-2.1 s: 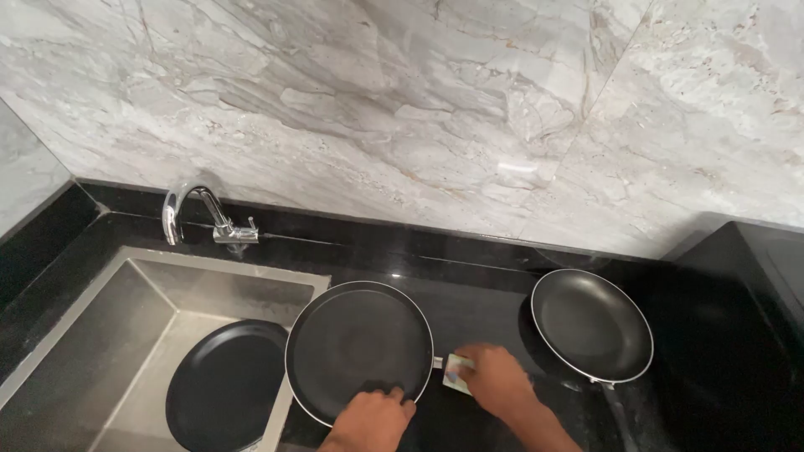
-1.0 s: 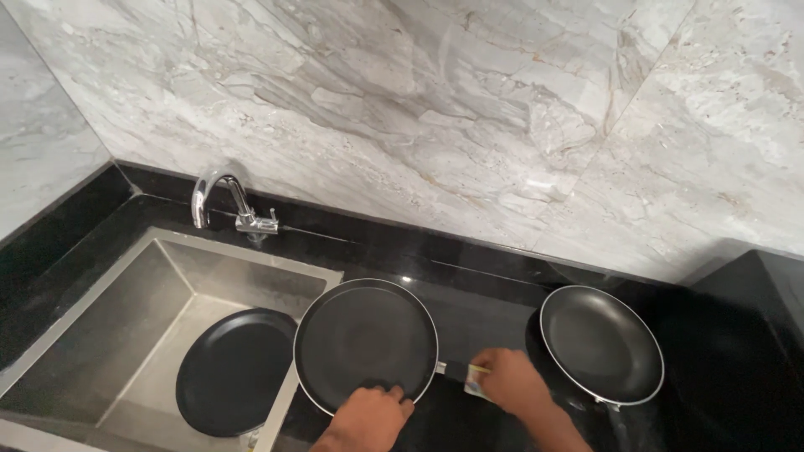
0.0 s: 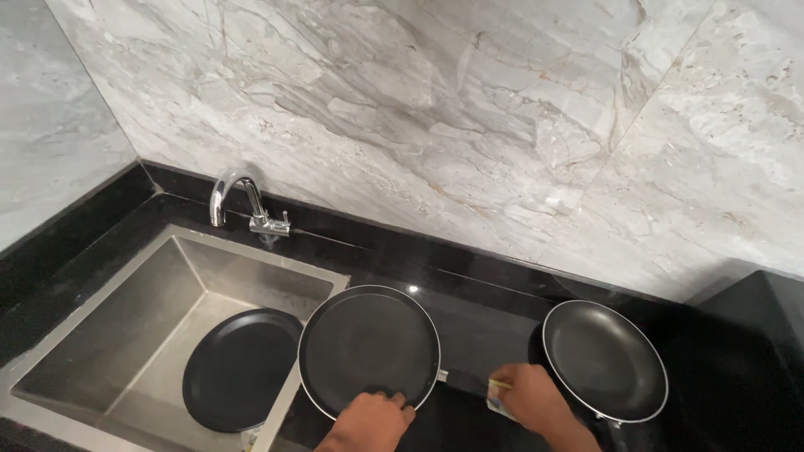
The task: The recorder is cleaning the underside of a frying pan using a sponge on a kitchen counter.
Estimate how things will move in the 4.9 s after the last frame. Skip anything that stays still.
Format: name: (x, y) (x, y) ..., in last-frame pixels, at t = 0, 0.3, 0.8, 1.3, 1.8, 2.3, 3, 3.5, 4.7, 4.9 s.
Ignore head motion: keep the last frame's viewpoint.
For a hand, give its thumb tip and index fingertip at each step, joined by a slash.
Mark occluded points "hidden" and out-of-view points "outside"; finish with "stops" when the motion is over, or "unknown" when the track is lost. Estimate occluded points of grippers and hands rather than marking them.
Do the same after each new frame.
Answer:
green and yellow sponge: (500, 397) (488, 396) (497, 399) (498, 401) (476, 396) (479, 396) (484, 402) (487, 405) (501, 411) (517, 420)
right hand: (492, 389)/(492, 379) (482, 390)/(483, 384) (489, 394)/(492, 388) (491, 392)/(494, 387) (469, 386)/(472, 384) (473, 386)/(477, 383) (482, 394)/(485, 390) (482, 397)/(487, 392) (493, 402)/(495, 397) (510, 408)/(511, 405)

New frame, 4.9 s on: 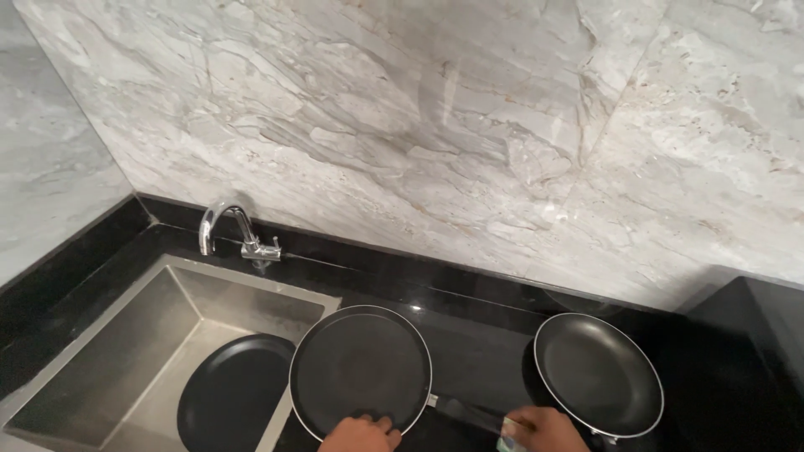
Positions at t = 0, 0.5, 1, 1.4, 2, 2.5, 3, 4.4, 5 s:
green and yellow sponge: (510, 437) (511, 434) (482, 423) (490, 413) (477, 414) (473, 428) (493, 431) outside outside
right hand: (503, 425)/(504, 421) (502, 426)/(505, 422) (478, 425)/(481, 407) (478, 422)/(481, 413) (478, 413)/(479, 410) (476, 418)/(474, 408) (490, 425)/(490, 423) (519, 450)/(515, 446) (518, 451)/(512, 444)

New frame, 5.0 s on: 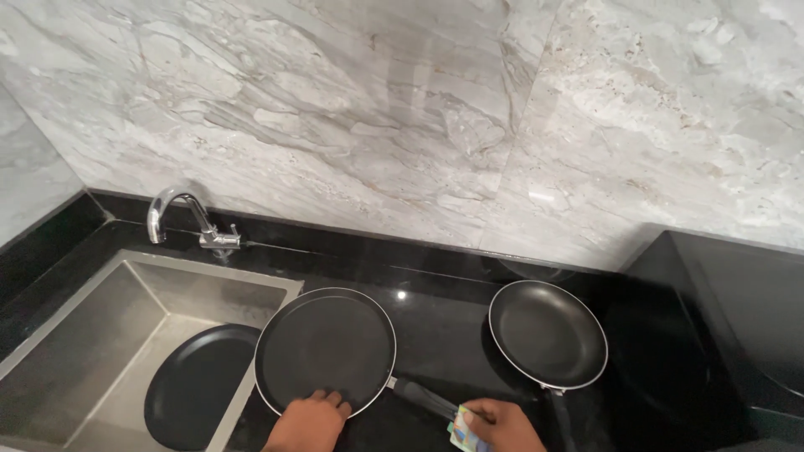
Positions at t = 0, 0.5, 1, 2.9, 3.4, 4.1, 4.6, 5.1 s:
green and yellow sponge: (467, 431) (461, 419) (439, 409) hidden hidden (411, 407) (418, 417) (422, 419)
right hand: (467, 414)/(463, 410) (454, 415)/(453, 407) (441, 410)/(441, 396) unknown

